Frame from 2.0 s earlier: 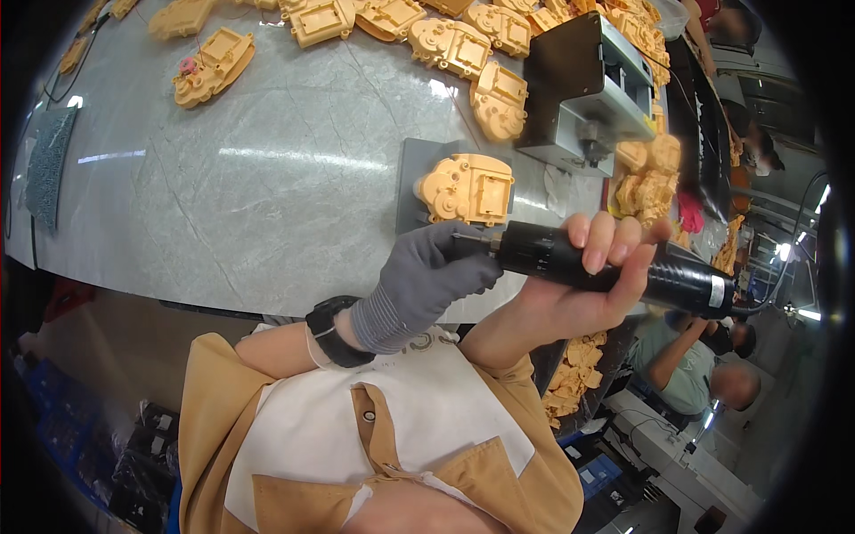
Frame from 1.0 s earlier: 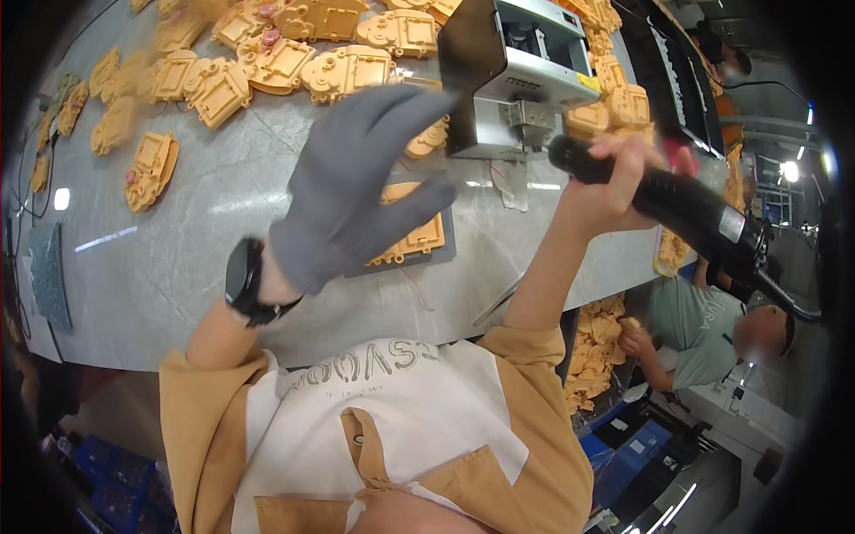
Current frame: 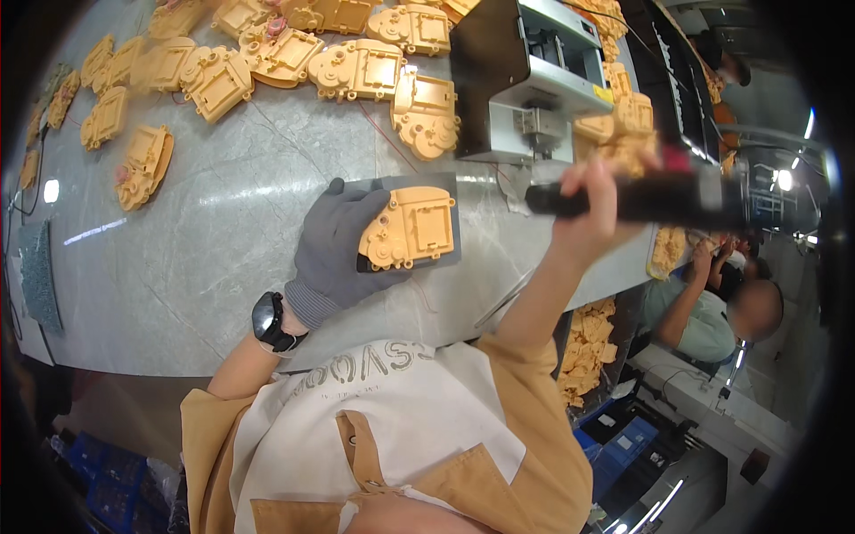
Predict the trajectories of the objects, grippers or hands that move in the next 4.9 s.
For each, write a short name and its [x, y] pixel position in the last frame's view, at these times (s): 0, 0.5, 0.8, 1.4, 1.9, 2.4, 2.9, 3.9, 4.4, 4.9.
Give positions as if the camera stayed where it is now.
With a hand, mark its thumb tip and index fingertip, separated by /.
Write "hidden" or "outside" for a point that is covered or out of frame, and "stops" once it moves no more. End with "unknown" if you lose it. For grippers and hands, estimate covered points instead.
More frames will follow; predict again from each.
black electric screwdriver: [639, 199] [661, 183] [634, 244] [649, 123] [658, 238] [646, 128] [627, 309] [555, 293] [526, 298] [673, 187]
right hand: [607, 164]/[651, 150] [630, 134]/[671, 138] [598, 192]/[645, 183] [600, 96]/[627, 90] [615, 186]/[654, 180] [604, 98]/[633, 100] [577, 272]/[648, 228] [521, 273]/[622, 226] [479, 278]/[563, 240] [645, 132]/[693, 134]

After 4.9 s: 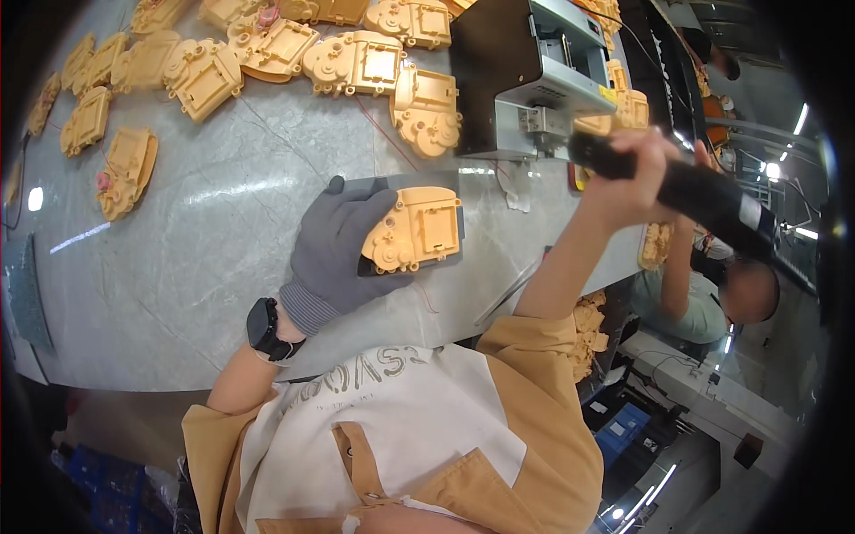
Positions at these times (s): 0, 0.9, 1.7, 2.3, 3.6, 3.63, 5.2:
black electric screwdriver: [675, 187] [564, 264] [655, 144] [660, 176] [516, 344] [512, 341] [609, 332]
orange plastic housing with pink gear: [127, 171] [127, 171] [127, 171] [127, 171] [127, 171] [127, 171] [129, 149]
gray assembly fixture: [405, 224] [405, 224] [405, 224] [405, 224] [401, 222] [399, 225] [431, 241]
right hand: [649, 134]/[694, 135] [587, 256]/[622, 191] [623, 104]/[667, 106] [632, 125]/[672, 131] [442, 308]/[530, 279] [436, 303]/[522, 273] [607, 317]/[638, 286]

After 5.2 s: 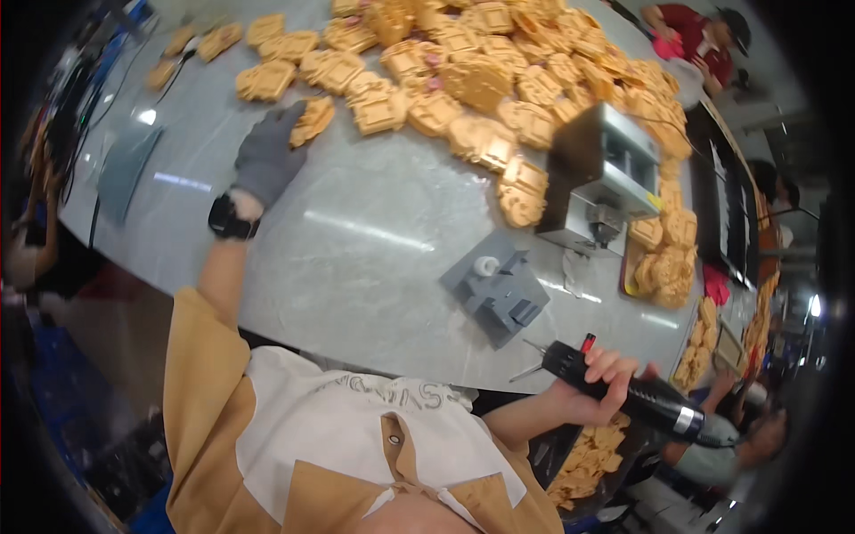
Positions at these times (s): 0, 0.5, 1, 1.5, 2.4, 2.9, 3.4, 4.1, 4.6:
black electric screwdriver: [625, 392] [627, 397] [630, 388] [629, 382] [604, 331] [598, 317] [607, 325] stops
orange plastic housing with pink gear: [310, 120] [527, 275] [526, 299] [521, 304] [512, 276] stops
gray assembly fixture: [496, 288] [496, 288] [505, 314] [508, 308] [497, 274] stops
left hand: [308, 148]/[301, 117] [514, 261]/[518, 223] [502, 323]/[547, 284] [490, 335]/[541, 290] [511, 336]/[519, 315] [522, 319]/[526, 304] [530, 328]/[542, 308] [527, 319]/[546, 302] [532, 335]/[555, 312]
right hand: [626, 376]/[656, 357] [631, 387]/[653, 371] [637, 375]/[660, 363] [638, 368]/[665, 353] [643, 324]/[650, 290] [646, 309]/[641, 281] [659, 321]/[650, 290] [654, 317]/[645, 286] [654, 316]/[644, 280]

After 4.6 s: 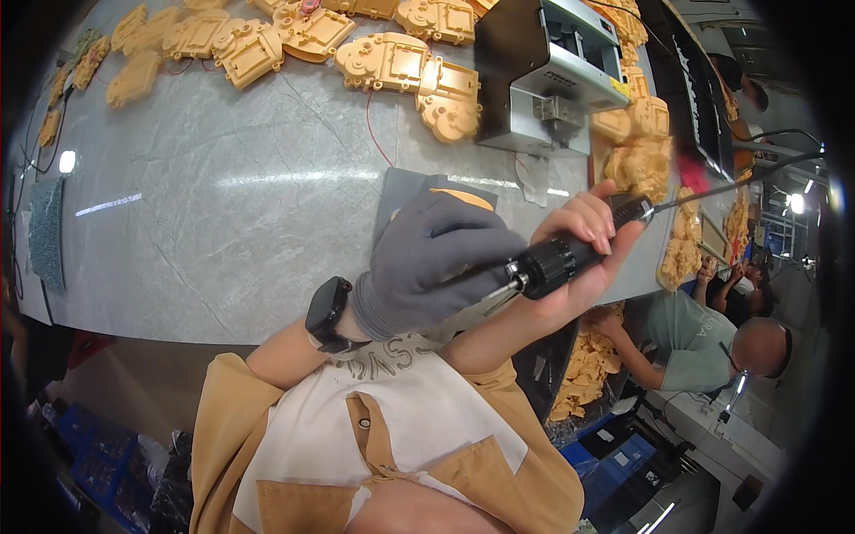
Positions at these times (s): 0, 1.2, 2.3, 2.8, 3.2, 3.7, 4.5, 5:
black electric screwdriver: [581, 246] [577, 242] [687, 182] [635, 290] [579, 301] [558, 286] [549, 293] [546, 293]
orange plastic housing with pink gear: [460, 200] [460, 200] [451, 230] [424, 206] [426, 209] [418, 204] stops
gray assembly fixture: [429, 200] [429, 200] [444, 228] [413, 206] [409, 204] [398, 199] stops
left hand: [489, 277]/[511, 248] [487, 300]/[508, 284] [441, 260]/[459, 170] [413, 257]/[403, 167] [411, 258]/[405, 177] [418, 281]/[415, 255] [414, 287]/[414, 261] [414, 288]/[415, 264]
right hand: [641, 228]/[622, 186] [629, 218]/[609, 174] [665, 131]/[702, 137] [613, 269]/[680, 228] [552, 287]/[640, 244] [594, 294]/[633, 226] [570, 305]/[623, 228] [564, 305]/[621, 227]

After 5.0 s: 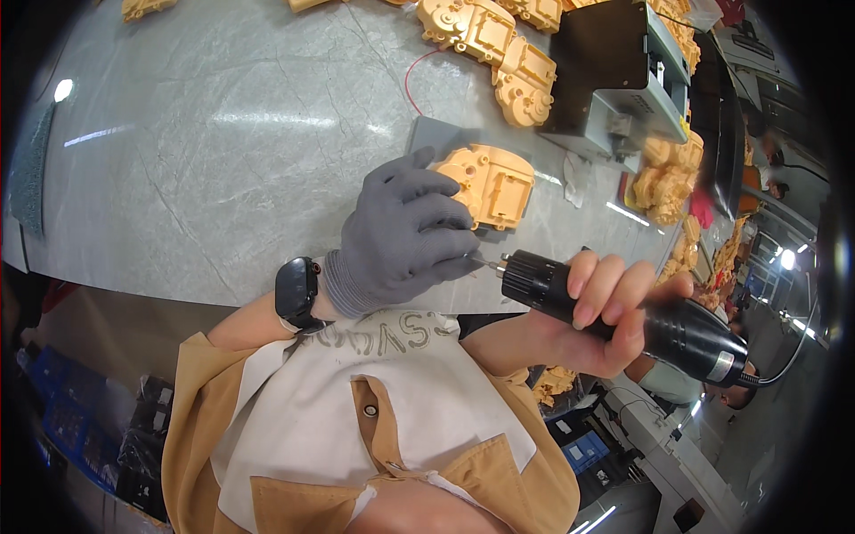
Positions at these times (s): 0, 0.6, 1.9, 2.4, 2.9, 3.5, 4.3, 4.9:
black electric screwdriver: [621, 312] [620, 319] [601, 284] [603, 280] [632, 317] [622, 315] [616, 308] [613, 307]
left hand: [462, 271]/[473, 248] [469, 262]/[492, 210] [452, 233]/[481, 170] [456, 237]/[482, 168] [492, 327]/[503, 298] [497, 319]/[506, 299] [491, 312]/[498, 303] [488, 314]/[494, 306]
right hand: [633, 326]/[695, 274] [625, 327]/[696, 283] [544, 251]/[651, 212] [531, 240]/[634, 211] [676, 337]/[705, 288] [666, 326]/[688, 284] [659, 318]/[681, 277] [659, 315]/[680, 273]

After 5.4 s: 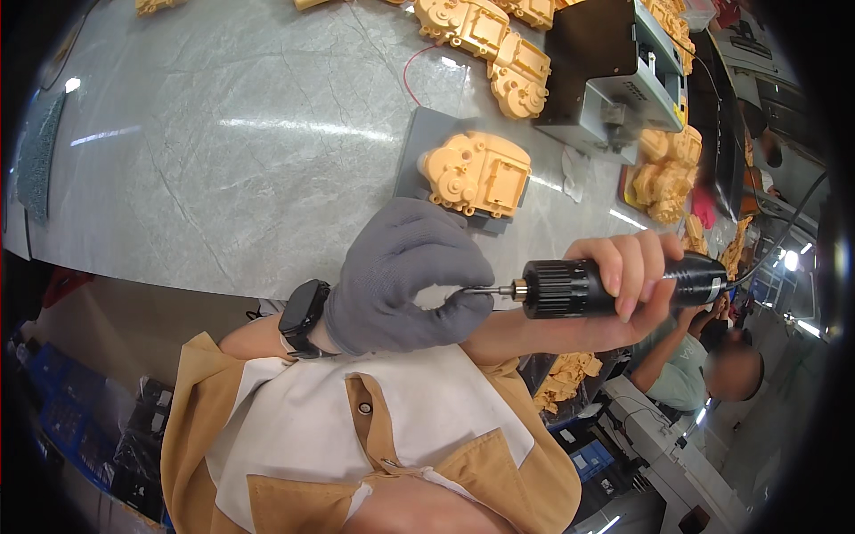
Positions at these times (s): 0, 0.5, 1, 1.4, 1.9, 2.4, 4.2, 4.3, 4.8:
left hand: [465, 288]/[478, 275] [475, 291]/[487, 275] [478, 316]/[486, 284] [479, 313]/[482, 281] [478, 310]/[484, 280] [476, 304]/[479, 277] [475, 297]/[479, 271] stops

